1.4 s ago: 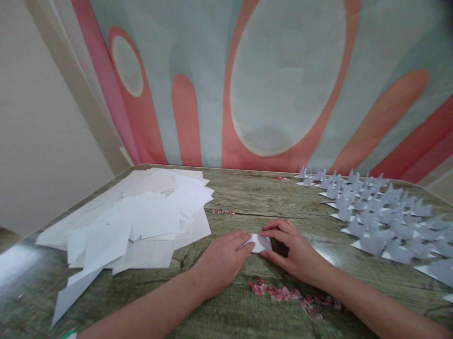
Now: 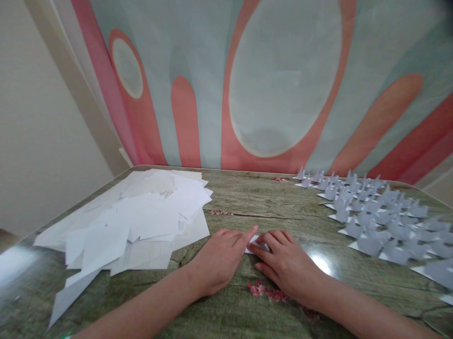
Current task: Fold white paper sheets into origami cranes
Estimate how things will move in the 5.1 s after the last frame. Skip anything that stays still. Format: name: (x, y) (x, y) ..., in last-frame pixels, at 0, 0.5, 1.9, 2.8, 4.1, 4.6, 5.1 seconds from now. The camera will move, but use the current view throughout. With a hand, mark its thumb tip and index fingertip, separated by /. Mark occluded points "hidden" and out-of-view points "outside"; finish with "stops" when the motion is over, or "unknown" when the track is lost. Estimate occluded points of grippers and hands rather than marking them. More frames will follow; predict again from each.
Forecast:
small folded white paper: (253, 244) (254, 243) (255, 237) (253, 240) (277, 233) (275, 236) (275, 237)
left hand: (242, 251)/(258, 230) (248, 255)/(259, 232) (257, 270)/(261, 247) (236, 235)/(243, 226) (273, 239)/(278, 224) (274, 237)/(275, 225) (274, 238)/(274, 225)
right hand: (258, 264)/(250, 249) (255, 280)/(250, 253) (260, 268)/(263, 244) (262, 243)/(256, 224) (283, 237)/(276, 239) (297, 228)/(289, 219) (295, 231)/(288, 219)

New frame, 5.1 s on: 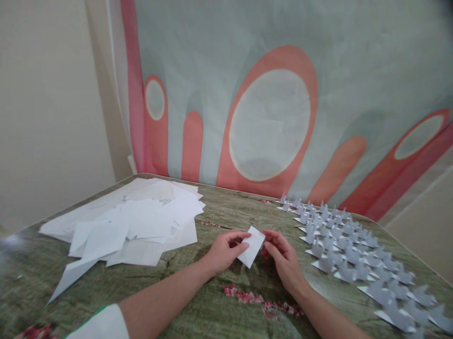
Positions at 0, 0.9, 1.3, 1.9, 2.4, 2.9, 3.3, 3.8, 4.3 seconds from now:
right hand: (267, 242)/(263, 234) (267, 240)/(264, 236) (260, 248)/(259, 240) (261, 246)/(258, 243) (259, 249)/(255, 245) (259, 248)/(254, 243) (259, 248)/(255, 243) (259, 249)/(254, 245) (262, 247)/(259, 244)

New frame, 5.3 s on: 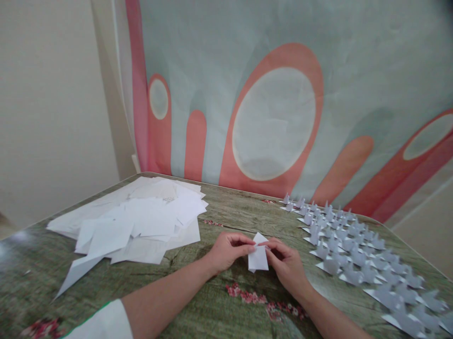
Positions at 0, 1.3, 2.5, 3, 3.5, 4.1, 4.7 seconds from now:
small folded white paper: (258, 252) (256, 250) (250, 258) stops
left hand: (256, 250)/(256, 246) (253, 244)/(253, 234) (253, 243)/(252, 244) (254, 245)/(256, 239) (258, 255)/(259, 246) (255, 250)/(255, 251) (256, 248)/(251, 250)

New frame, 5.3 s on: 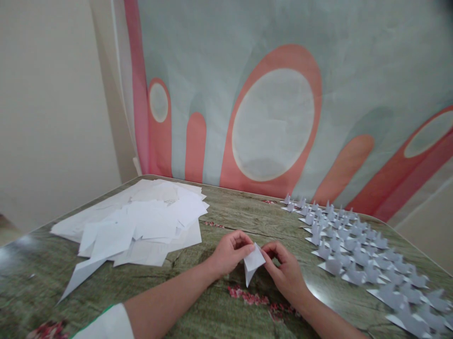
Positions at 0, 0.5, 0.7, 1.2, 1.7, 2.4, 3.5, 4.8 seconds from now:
small folded white paper: (253, 262) (254, 263) (255, 263) (258, 258) (257, 258) (262, 252) stops
right hand: (261, 253)/(263, 257) (262, 253)/(263, 257) (263, 252)/(264, 257) (266, 248)/(266, 252) (268, 249)/(269, 252) (270, 246)/(267, 247) (272, 251)/(269, 250) (272, 249)/(271, 250)

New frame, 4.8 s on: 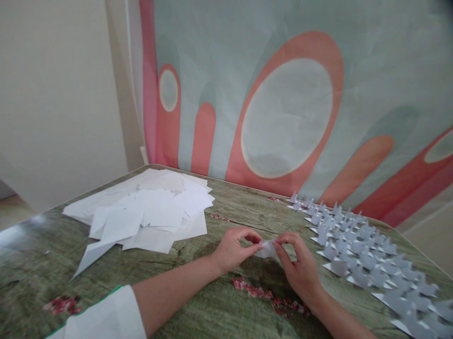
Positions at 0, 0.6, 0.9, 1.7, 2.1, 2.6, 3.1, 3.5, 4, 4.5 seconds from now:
right hand: (278, 245)/(278, 245) (279, 245)/(278, 247) (280, 245)/(278, 247) (280, 246)/(279, 246) (280, 244)/(279, 244) (277, 247)/(278, 241) (271, 249)/(270, 251) (278, 244)/(273, 248) (273, 247)/(271, 252) (271, 246)/(267, 248)

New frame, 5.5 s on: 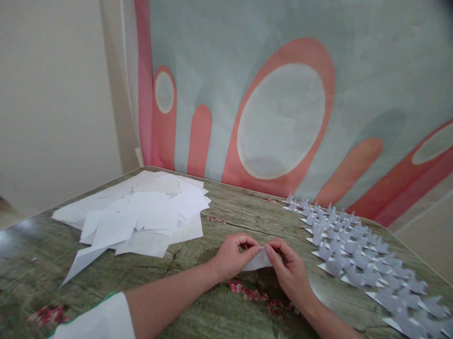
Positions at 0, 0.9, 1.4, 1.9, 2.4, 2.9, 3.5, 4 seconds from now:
small folded white paper: (259, 260) (260, 264) (254, 259) (251, 255) (252, 253) (252, 255) (257, 249) (256, 251)
right hand: (268, 249)/(266, 253) (267, 250)/(265, 256) (260, 253)/(260, 261) (260, 250)/(260, 260) (260, 249)/(265, 262) (261, 251)/(263, 262) (263, 250)/(263, 258) (263, 250)/(261, 257)

